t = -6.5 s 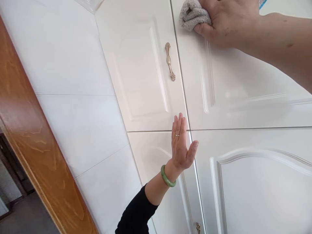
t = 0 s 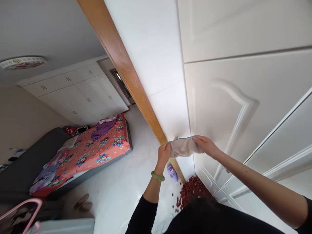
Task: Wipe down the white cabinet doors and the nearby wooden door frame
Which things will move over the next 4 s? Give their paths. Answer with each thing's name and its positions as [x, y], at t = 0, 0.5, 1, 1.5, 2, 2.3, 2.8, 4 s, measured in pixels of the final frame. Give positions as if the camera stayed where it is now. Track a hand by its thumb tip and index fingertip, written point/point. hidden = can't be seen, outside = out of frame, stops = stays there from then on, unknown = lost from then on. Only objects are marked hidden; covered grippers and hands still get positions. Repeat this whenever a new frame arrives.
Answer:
gray cleaning cloth with blue trim: [184, 147] [194, 130] [191, 134] [216, 100] outside hidden hidden hidden
left hand: [170, 142]/[171, 148] [186, 116]/[187, 117] [181, 104]/[185, 106] [218, 119]/[206, 94] outside unknown

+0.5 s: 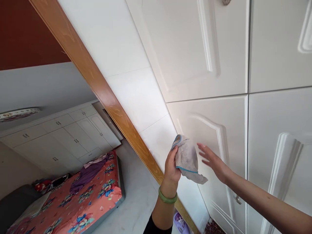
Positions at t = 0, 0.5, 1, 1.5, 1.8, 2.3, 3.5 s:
gray cleaning cloth with blue trim: [187, 159] [186, 162] [194, 130] [206, 33] [199, 2] outside outside
left hand: [176, 146]/[178, 145] [169, 136]/[174, 137] [202, 145]/[187, 126] [218, 51]/[206, 35] [209, 10]/[202, 2] outside outside
right hand: [199, 145]/[193, 144] [198, 156]/[194, 169] [187, 125]/[183, 129] [248, 117]/[244, 77] [259, 70]/[241, 24] outside outside

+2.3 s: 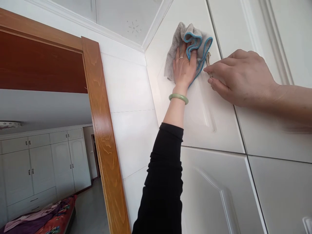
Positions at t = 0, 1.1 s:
gray cleaning cloth with blue trim: [188, 49] [190, 20]
left hand: [199, 50]/[196, 37] [201, 17]/[200, 2]
right hand: [211, 78]/[206, 73] [209, 82]/[209, 84]

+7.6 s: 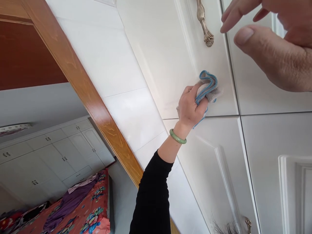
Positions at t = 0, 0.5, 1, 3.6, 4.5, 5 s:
gray cleaning cloth with blue trim: [205, 90] [196, 119] [188, 145] [201, 128] [183, 227] [192, 186]

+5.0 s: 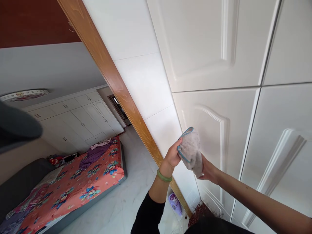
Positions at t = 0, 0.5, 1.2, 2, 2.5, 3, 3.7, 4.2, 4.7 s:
gray cleaning cloth with blue trim: [191, 150] [194, 147] [182, 137] [201, 147] [196, 139] [170, 105] [198, 81] [248, 73] [222, 82]
left hand: [183, 137]/[187, 140] [180, 134]/[182, 137] [170, 119]/[175, 119] [192, 138]/[190, 132] [180, 131]/[184, 129] [173, 103]/[172, 98] [209, 87]/[203, 76] [248, 93]/[259, 77] unknown
right hand: [197, 150]/[189, 160] [205, 132]/[195, 137] [192, 156]/[193, 157] [201, 128]/[189, 135] unknown

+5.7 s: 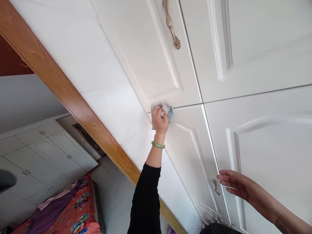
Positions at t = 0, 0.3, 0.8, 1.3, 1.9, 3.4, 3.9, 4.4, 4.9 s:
gray cleaning cloth with blue trim: [162, 112] [184, 91] [242, 136] outside outside [223, 18] outside outside outside
left hand: [165, 113]/[168, 110] [186, 99]/[186, 95] [240, 142]/[245, 123] [186, 77]/[177, 60] [167, 44]/[166, 29] [175, 54]/[179, 37] [175, 51]/[179, 37] [177, 53]/[180, 37] [175, 56]/[179, 38]
right hand: [228, 170]/[218, 173] [228, 172]/[219, 174] [244, 168]/[248, 130] [197, 13]/[184, 21] [182, 24]/[177, 18] [202, 39]/[194, 28] [182, 7]/[179, 2] [182, 2]/outside outside

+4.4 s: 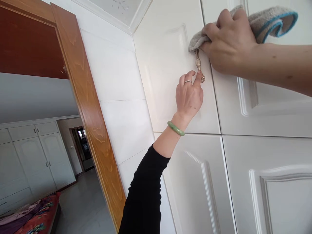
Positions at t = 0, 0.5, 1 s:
gray cleaning cloth with blue trim: [244, 27] [204, 24] [205, 35]
left hand: [200, 84]/[203, 73] [197, 86]/[202, 73] [172, 92]/[175, 84]
right hand: [212, 50]/[207, 47] [212, 34]/[198, 35] [195, 58]/[193, 69]

